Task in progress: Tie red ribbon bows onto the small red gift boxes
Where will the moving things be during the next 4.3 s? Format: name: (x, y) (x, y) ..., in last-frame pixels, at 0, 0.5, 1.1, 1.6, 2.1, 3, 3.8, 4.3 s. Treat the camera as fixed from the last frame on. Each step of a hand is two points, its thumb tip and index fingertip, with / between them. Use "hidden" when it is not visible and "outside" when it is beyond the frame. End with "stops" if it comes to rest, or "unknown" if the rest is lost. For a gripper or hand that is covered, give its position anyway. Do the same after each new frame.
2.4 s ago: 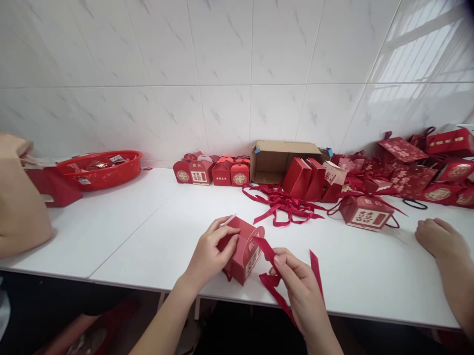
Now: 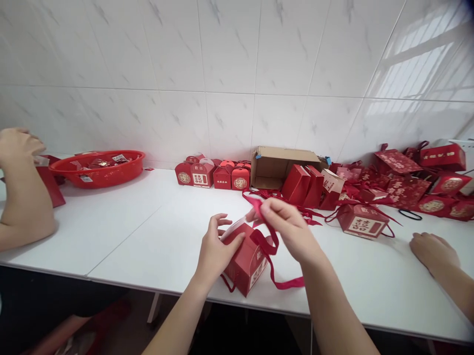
small red gift box with cord handle: (246, 260) (239, 263) (242, 271) (245, 265) (247, 264) (252, 266) stops
red satin ribbon: (270, 249) (261, 260) (262, 263) (255, 241) (257, 239) (251, 243) stops
left hand: (243, 232)/(228, 217) (224, 223)/(225, 223) (221, 230)/(226, 231) (203, 236)/(200, 245) (233, 231)/(238, 231) (211, 248)/(210, 229) (215, 237)/(219, 230) (216, 241)/(220, 238)
right hand: (264, 207)/(259, 221) (243, 221)/(245, 234) (238, 229)/(240, 243) (273, 217)/(271, 220) (280, 263)/(272, 254) (288, 251)/(281, 239) (289, 246)/(293, 234) (291, 245)/(293, 247)

